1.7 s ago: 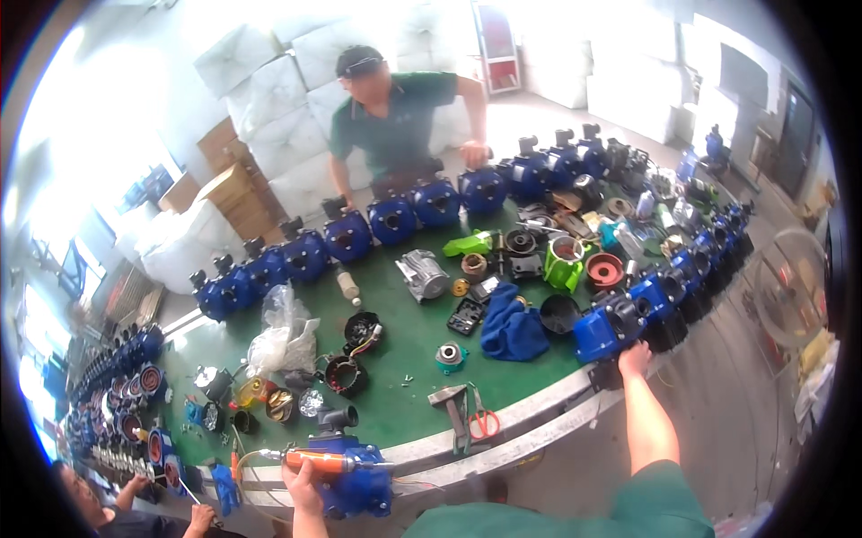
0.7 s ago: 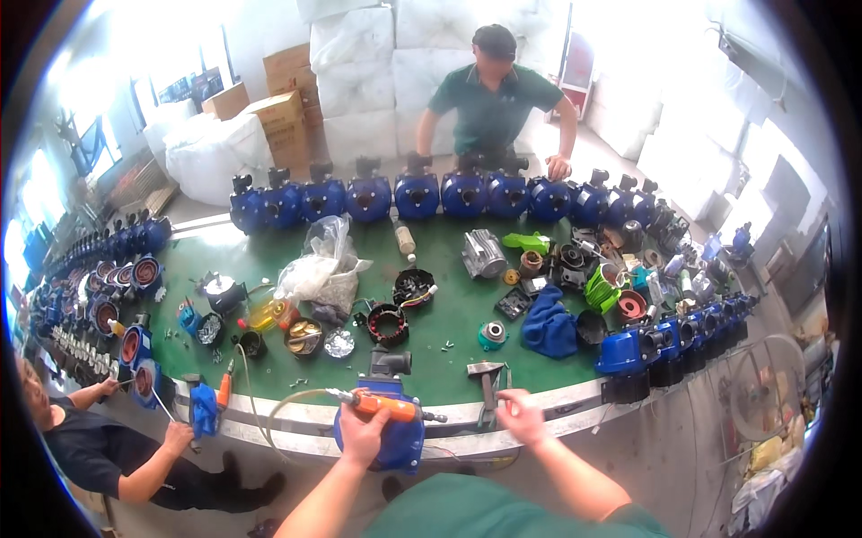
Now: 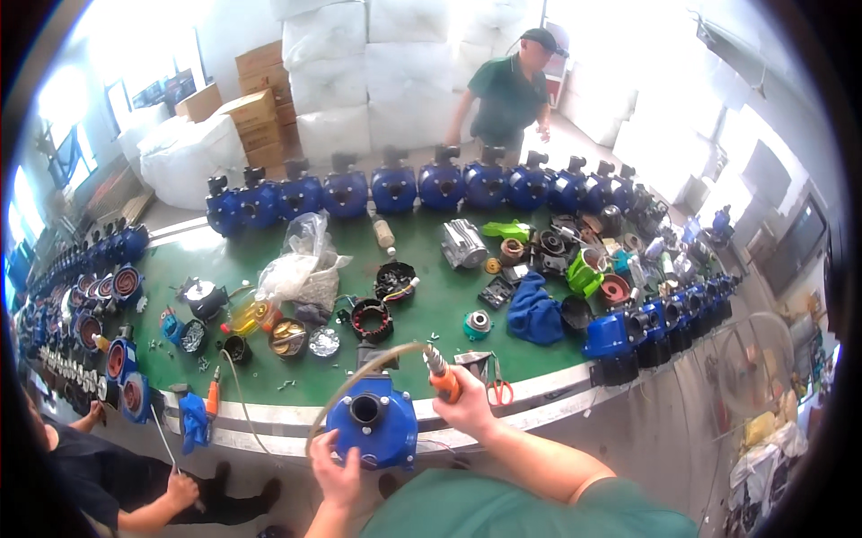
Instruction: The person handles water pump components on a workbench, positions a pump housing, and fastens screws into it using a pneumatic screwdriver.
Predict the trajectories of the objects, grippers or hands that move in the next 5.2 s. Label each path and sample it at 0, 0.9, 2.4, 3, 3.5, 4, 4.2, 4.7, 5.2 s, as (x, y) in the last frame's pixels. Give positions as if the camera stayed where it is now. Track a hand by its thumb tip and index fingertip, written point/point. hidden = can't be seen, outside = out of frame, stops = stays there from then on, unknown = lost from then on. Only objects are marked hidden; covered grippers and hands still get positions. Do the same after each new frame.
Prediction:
orange pneumatic screwdriver: (443, 381) (418, 357) (382, 352) (383, 363) (395, 368) (408, 366) (420, 362) (427, 364) (343, 422)
blue water pump: (373, 424) (378, 420) (355, 417) (356, 419) (368, 419) (376, 419) stops
left hand: (354, 453)/(335, 433) (337, 430)/(325, 418) (319, 420)/(319, 413) (317, 419)/(316, 413) (327, 424)/(326, 418) (338, 428)/(334, 420) (345, 427)/(341, 419) (347, 425)/(344, 418) (342, 448)/(342, 425)
right hand: (433, 399)/(436, 373) (402, 375)/(402, 349) (377, 364)/(373, 339) (376, 374)/(376, 359) (384, 374)/(384, 360) (391, 376)/(394, 366) (399, 370)/(403, 362) (403, 368)/(409, 359) (323, 441)/(325, 423)

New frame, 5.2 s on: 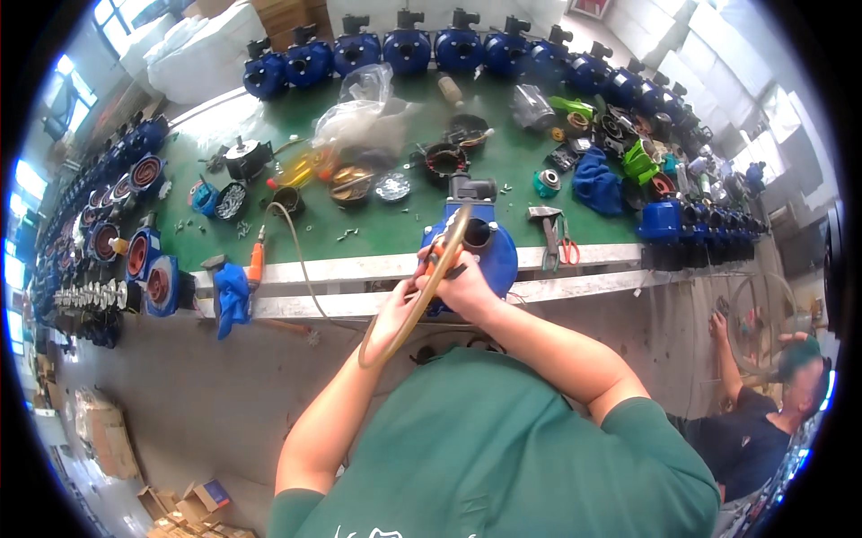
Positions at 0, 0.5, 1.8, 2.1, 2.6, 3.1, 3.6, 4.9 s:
orange pneumatic screwdriver: (443, 257) (405, 274) (417, 278) (412, 281) (392, 277) (385, 269) (389, 272) (422, 277)
left hand: (424, 298)/(422, 273) (362, 343)/(361, 304) (426, 308)/(415, 294) (410, 303)/(406, 295) (404, 293)/(394, 283) (391, 282)/(386, 274) (401, 298)/(383, 249) (423, 246)/(424, 256)
right hand: (418, 281)/(419, 260) (391, 287)/(401, 266) (414, 302)/(400, 279) (405, 300)/(395, 279) (390, 300)/(382, 277) (386, 289)/(386, 272) (391, 293)/(393, 280) (472, 294)/(460, 271)

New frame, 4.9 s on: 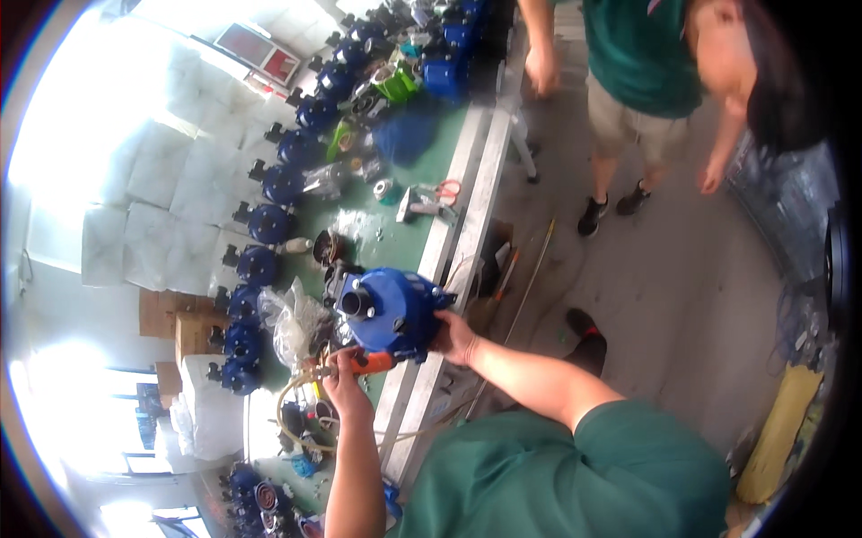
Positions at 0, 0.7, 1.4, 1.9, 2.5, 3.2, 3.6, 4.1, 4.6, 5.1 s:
orange pneumatic screwdriver: (369, 362) (369, 367) (368, 365) (370, 364) (373, 363) (376, 364) (382, 368) (375, 367) (376, 363) (383, 375)
left hand: (340, 353)/(354, 353) (347, 359)/(357, 355) (340, 357)/(355, 354) (339, 356)/(355, 354) (347, 356)/(358, 352) (365, 355)/(370, 352) (371, 366)/(377, 361) (368, 372)/(371, 362) (365, 378)/(369, 368) (376, 378)/(368, 365)
right hand: (434, 312)/(413, 313) (438, 314)/(416, 317) (439, 344)/(430, 333) (447, 340)/(438, 329) (450, 337)/(439, 323) (467, 297)/(466, 298) (422, 156)/(422, 144) (442, 102)/(458, 89) (457, 76)/(471, 62) (399, 138)/(394, 136)

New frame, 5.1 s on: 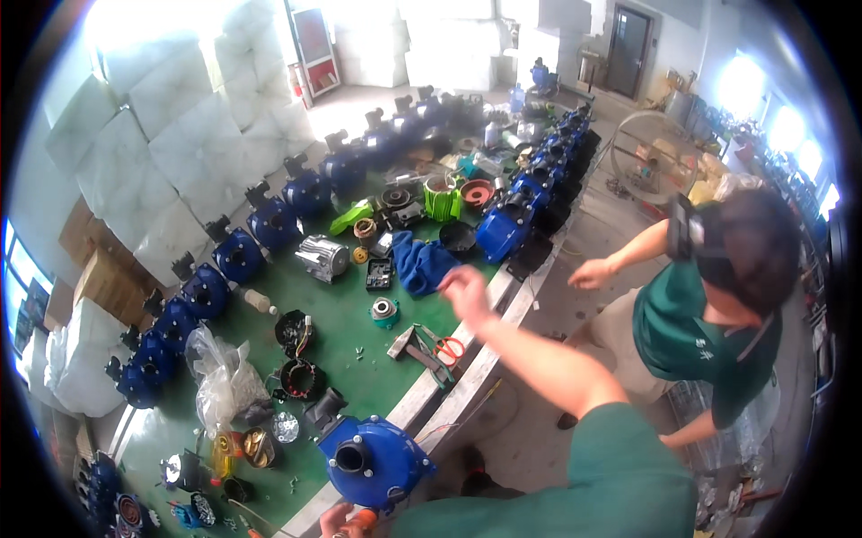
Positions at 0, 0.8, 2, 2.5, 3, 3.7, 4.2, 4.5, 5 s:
orange pneumatic screwdriver: (361, 522) (361, 514) (348, 530) (351, 530) (348, 530) (357, 531) (359, 520) (362, 501) (380, 493)
blue water pump: (373, 460) (373, 460) (373, 460) (373, 460) (373, 460) (373, 460) (357, 471) (349, 490) (384, 430)
left hand: (355, 524)/(342, 506) (361, 511)/(333, 486) (324, 527)/(299, 515) (327, 530)/(300, 518) (326, 535)/(295, 521) (342, 534)/(304, 522) (362, 511)/(306, 502) (363, 519)/(313, 487) (395, 483)/(393, 471)
right hand: (447, 285)/(444, 281) (366, 523)/(347, 509) (530, 249)/(525, 246) (532, 240)/(528, 238) (530, 242)/(526, 243) (526, 242)/(521, 238) (390, 505)/(346, 491) (373, 513)/(354, 503) (376, 505)/(359, 494)

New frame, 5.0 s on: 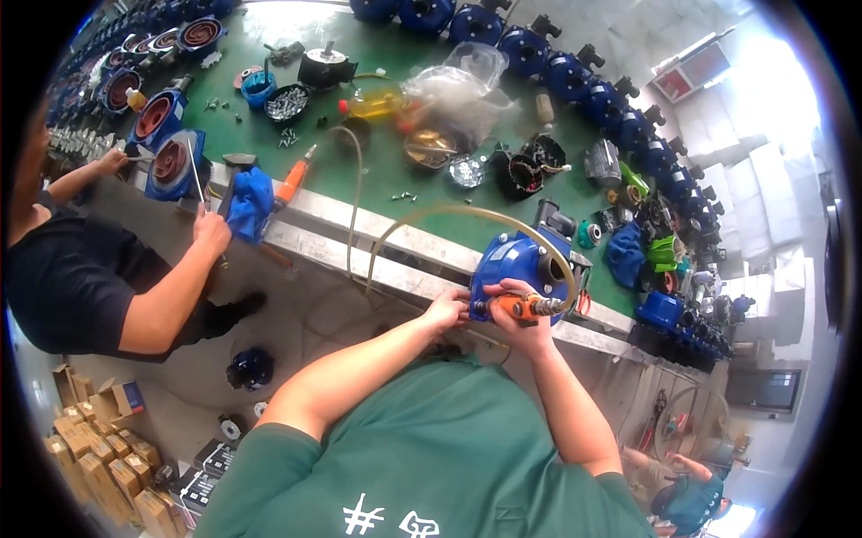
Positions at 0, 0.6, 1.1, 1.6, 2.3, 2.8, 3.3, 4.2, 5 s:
orange pneumatic screwdriver: (517, 307) (548, 214) (547, 225) (538, 222) (640, 245) (572, 241) (569, 229) (588, 235) (562, 319)
blue water pump: (525, 276) (519, 287) (513, 287) (510, 290) (517, 281) (518, 281) (518, 281) (529, 283) (526, 282)
left hand: (467, 305)/(473, 297) (498, 244)/(507, 229) (495, 249)/(499, 232) (485, 249)/(489, 239) (479, 284)/(467, 266) (476, 288)/(448, 279) (471, 284)/(449, 278) (484, 281)/(462, 276) (488, 280)/(457, 270)
right hand: (494, 307)/(500, 285) (526, 215)/(535, 196) (518, 233)/(523, 214) (515, 229)/(522, 213) (618, 244)/(628, 225) (560, 251)/(558, 235) (556, 242)/(556, 225) (572, 246)/(574, 228) (542, 331)/(545, 319)

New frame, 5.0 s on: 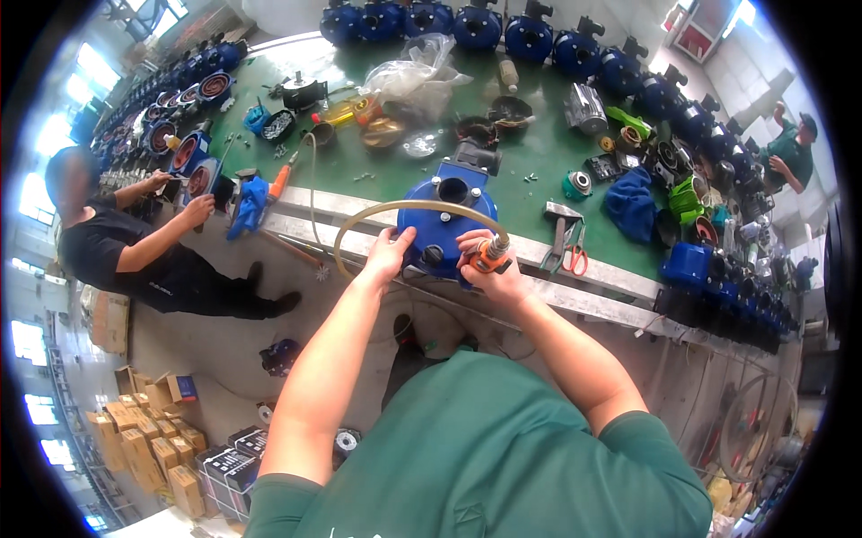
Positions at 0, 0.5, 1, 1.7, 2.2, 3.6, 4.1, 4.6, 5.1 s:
orange pneumatic screwdriver: (490, 257) (482, 257) (487, 261) (488, 264) (383, 226) (394, 241) (428, 147) (429, 162) (438, 158)
blue water pump: (447, 222) (445, 220) (448, 221) (448, 220) (452, 214) (452, 214) (452, 232) stops
left hand: (413, 227)/(400, 227) (410, 228)/(401, 229) (406, 232)/(405, 234) (408, 272)/(402, 256) (402, 271)/(394, 254) (407, 261)/(404, 248) (427, 193)/(429, 183) (432, 206)/(440, 195) (429, 200)/(435, 189)
right hand: (465, 271)/(464, 256) (462, 269)/(460, 256) (466, 270)/(467, 259) (466, 276)/(463, 261) (370, 237)/(368, 221) (383, 256)/(380, 239) (405, 166)/(408, 152) (409, 176)/(417, 159) (416, 173)/(419, 153)

